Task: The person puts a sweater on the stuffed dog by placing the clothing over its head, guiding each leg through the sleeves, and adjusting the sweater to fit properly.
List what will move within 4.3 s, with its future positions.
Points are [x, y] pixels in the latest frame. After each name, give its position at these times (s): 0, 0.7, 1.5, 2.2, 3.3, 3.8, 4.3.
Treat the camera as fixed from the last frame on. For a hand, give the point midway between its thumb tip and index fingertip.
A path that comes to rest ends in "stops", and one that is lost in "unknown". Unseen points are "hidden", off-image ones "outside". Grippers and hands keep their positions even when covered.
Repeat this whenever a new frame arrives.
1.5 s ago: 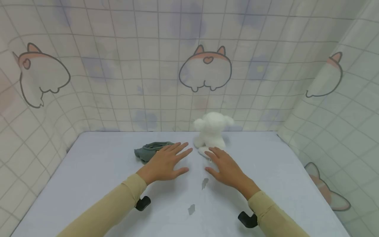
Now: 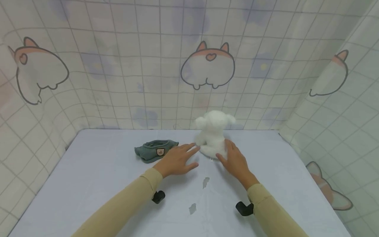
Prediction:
left hand: [198, 154] [200, 149] [197, 147] [195, 144] [191, 137] [193, 135] [190, 133]
right hand: [220, 146] [218, 143] [215, 140] [217, 140] [211, 139] [208, 139] [207, 138]

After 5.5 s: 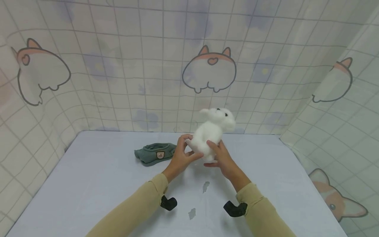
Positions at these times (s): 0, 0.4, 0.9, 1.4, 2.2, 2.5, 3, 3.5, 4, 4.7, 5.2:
white stuffed dog: [210, 134] [212, 134] [208, 134] [203, 133] [201, 141] [201, 142] [200, 145] [199, 146] [197, 148] stops
left hand: [197, 144] [195, 138] [197, 141] [194, 142] [193, 147] [193, 147] [191, 148] [190, 150] [189, 152] [180, 148] [170, 150]
right hand: [208, 137] [209, 140] [208, 141] [205, 144] [202, 149] [202, 149] [202, 150] [201, 153] [201, 156] [206, 154] [211, 157]

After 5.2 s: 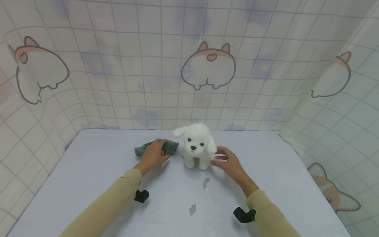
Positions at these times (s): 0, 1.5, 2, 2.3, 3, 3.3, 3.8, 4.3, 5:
small green sweater: [156, 148] [162, 158] [169, 167] [175, 170] [183, 172] [189, 178] [190, 178] [191, 177] [193, 168]
left hand: [170, 147] [171, 160] [176, 170] [182, 173] [192, 177] [185, 168] [182, 164] [182, 164] [182, 156]
right hand: [211, 153] [198, 167] [193, 168] [192, 165] [191, 165] [192, 166] [196, 165] [198, 166] [210, 159]

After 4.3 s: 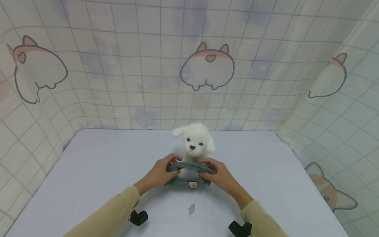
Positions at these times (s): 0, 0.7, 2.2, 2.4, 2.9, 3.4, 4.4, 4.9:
small green sweater: [191, 176] [193, 168] [194, 140] [194, 139] [195, 141] [195, 147] [195, 151] [194, 153]
left hand: [181, 164] [181, 156] [187, 142] [187, 139] [188, 138] [188, 140] [187, 144] [187, 144]
right hand: [197, 166] [209, 159] [199, 144] [199, 142] [200, 139] [200, 141] [200, 145] [202, 145]

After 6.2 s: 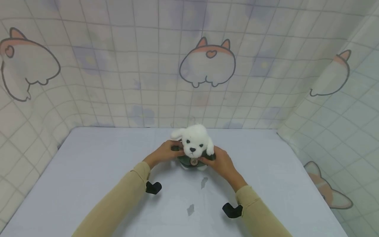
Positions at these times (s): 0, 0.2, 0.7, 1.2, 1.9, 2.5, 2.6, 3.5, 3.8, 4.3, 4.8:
white stuffed dog: [194, 144] [194, 144] [194, 144] [194, 144] [194, 145] [200, 145] [200, 145] [200, 160] stops
small green sweater: [193, 158] [193, 158] [192, 156] [191, 156] [190, 156] [190, 151] [190, 150] [194, 158] stops
left hand: [185, 149] [186, 145] [182, 137] [183, 145] [186, 152] [184, 145] [184, 144] [188, 146] [188, 146] stops
right hand: [201, 152] [202, 149] [204, 144] [197, 133] [196, 130] [211, 137] [213, 140] [213, 146] [208, 137] [204, 139] [203, 146]

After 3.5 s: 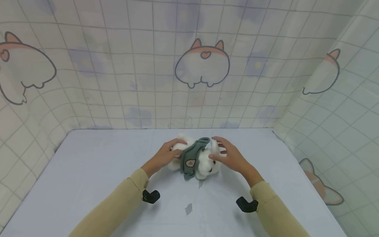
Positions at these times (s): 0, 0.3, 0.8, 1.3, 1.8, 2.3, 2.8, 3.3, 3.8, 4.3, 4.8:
small green sweater: [191, 158] [191, 158] [191, 159] [191, 160] [190, 161] [188, 162] [188, 161] [187, 160] [187, 162] stops
right hand: [210, 146] [204, 137] [201, 139] [199, 146] [196, 147] [192, 148] [190, 146] [189, 143] stops

